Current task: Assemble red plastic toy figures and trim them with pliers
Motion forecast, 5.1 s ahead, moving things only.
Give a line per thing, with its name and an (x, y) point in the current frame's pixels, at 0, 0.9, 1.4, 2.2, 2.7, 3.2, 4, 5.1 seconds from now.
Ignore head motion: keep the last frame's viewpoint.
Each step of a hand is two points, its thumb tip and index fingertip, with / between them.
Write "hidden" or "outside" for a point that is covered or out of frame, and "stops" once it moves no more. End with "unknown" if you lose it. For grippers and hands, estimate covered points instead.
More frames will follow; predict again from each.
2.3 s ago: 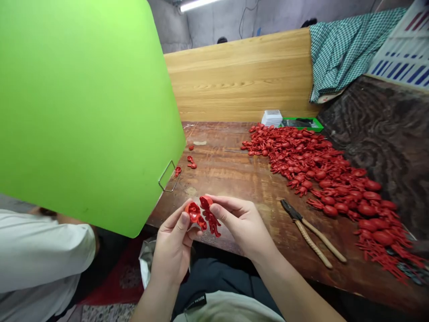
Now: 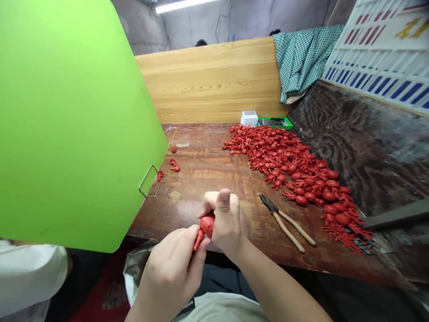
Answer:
red plastic toy figure: (205, 229) (196, 245) (174, 243) (144, 259) (159, 258) (160, 284) (166, 296) (183, 291)
pliers with tan handles: (283, 219) (280, 214) (262, 223) (198, 256) (195, 267) (201, 276) (218, 288) (228, 281)
left hand: (200, 240)/(206, 231) (196, 243)/(190, 245) (173, 236)/(187, 248) (129, 320)/(163, 210) (159, 303)/(176, 223) outside/(183, 258) outside/(197, 262) (201, 321)/(206, 254)
right hand: (227, 189)/(205, 225) (288, 219)/(286, 221) unknown

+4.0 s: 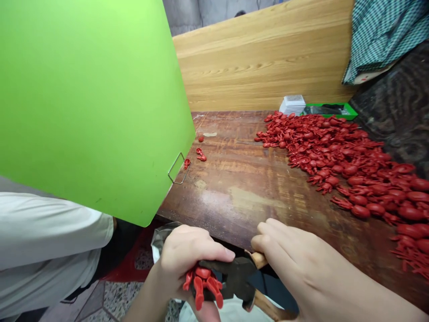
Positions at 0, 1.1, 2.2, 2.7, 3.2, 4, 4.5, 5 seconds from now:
red plastic toy figure: (203, 283) (219, 282) (210, 247) (214, 241) (217, 236) (248, 223) (251, 230) (242, 239)
pliers with tan handles: (249, 284) (266, 282) (248, 274) (239, 262) (246, 245) (268, 238) (268, 242) (263, 248)
left hand: outside/(235, 257) (241, 320)/(244, 250) (193, 281)/(223, 238) unknown
right hand: (253, 313)/(256, 265) (260, 301)/(269, 279) (239, 287)/(249, 264) (238, 265)/(239, 221) (251, 242)/(251, 223) (258, 231)/(258, 227) (256, 234)/(256, 234) (248, 241)/(245, 240)

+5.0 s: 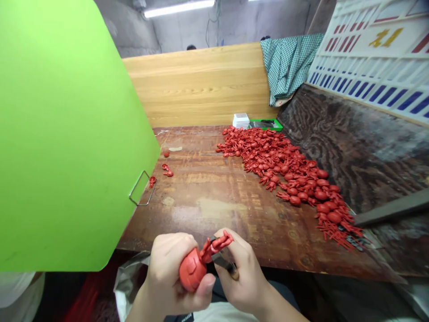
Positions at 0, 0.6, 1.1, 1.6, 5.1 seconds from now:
red plastic toy figure: (200, 262) (190, 231) (175, 237) (139, 295) hidden
pliers with tan handles: (227, 262) (224, 273) (246, 266) hidden hidden
left hand: (217, 269)/(200, 270) (178, 219)/(176, 253) (172, 230)/(175, 246) (141, 282)/(148, 285) unknown
right hand: (214, 259)/(211, 258) (223, 287)/(207, 291) (240, 277)/(221, 264) unknown

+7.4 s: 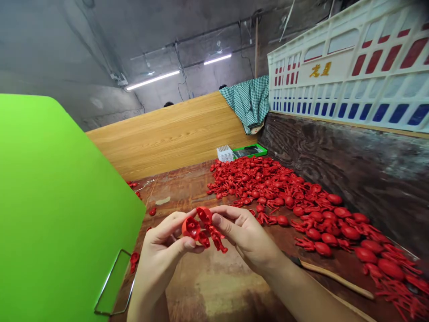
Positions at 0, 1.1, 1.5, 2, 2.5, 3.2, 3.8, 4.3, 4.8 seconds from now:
red plastic toy figure: (211, 228) (225, 225) (225, 222) (215, 220) (219, 227) (225, 232) (223, 235) stops
red plastic figure half shell: (192, 230) (204, 221) (205, 219) (202, 216) (210, 221) (213, 220) (212, 225) stops
left hand: (199, 236)/(198, 214) (206, 229)/(204, 211) (208, 224)/(206, 207) (211, 222)/(206, 205) (222, 227)/(220, 214) (221, 227)/(235, 227) (231, 237)/(235, 235) (231, 240)/(238, 232) (227, 237)/(240, 236)
right hand: (210, 218)/(198, 215) (217, 209)/(207, 208) (217, 208)/(211, 205) (215, 212)/(212, 208) (221, 229)/(207, 211) (231, 225)/(205, 207) (227, 235)/(204, 215) (228, 237)/(207, 223) (231, 237)/(206, 218)

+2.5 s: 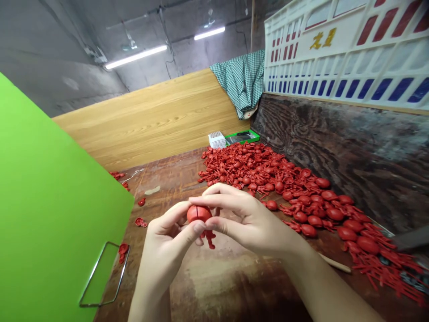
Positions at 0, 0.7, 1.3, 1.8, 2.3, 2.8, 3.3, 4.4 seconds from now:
red plastic toy figure: (202, 220) (209, 225) (205, 229) (207, 233) (207, 232) (207, 252) (216, 218) (205, 204)
red plastic figure half shell: (192, 214) (195, 213) (194, 218) (195, 222) (194, 222) (197, 239) hidden (194, 201)
left hand: (205, 221)/(204, 205) (203, 221)/(220, 218) (214, 232)/(221, 227) (214, 235)/(224, 224) (209, 232)/(225, 229) (210, 252)/(217, 241) (224, 232)/(231, 228) (203, 216)/(190, 191)
right hand: (203, 223)/(188, 204) (213, 220)/(186, 199) (208, 230)/(185, 207) (210, 232)/(190, 216) (213, 233)/(188, 211) (211, 263)/(179, 226) (221, 220)/(207, 208) (203, 219)/(198, 190)

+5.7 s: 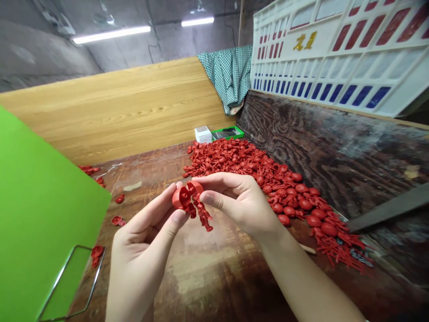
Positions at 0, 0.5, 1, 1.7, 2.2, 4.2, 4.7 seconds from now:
red plastic toy figure: (200, 203) (192, 201) (193, 219) (202, 207) (227, 220) (189, 246) hidden
red plastic figure half shell: (182, 199) (182, 197) (186, 211) hidden hidden hidden hidden
left hand: (186, 209)/(171, 186) (191, 208)/(176, 186) (193, 216)/(183, 191) (201, 212)/(211, 214) (231, 217)/(236, 224) unknown
right hand: (194, 200)/(191, 182) (189, 209)/(188, 190) (190, 228)/(178, 194) (210, 201)/(194, 186) (248, 168)/(216, 214) (203, 303)/(162, 257) unknown

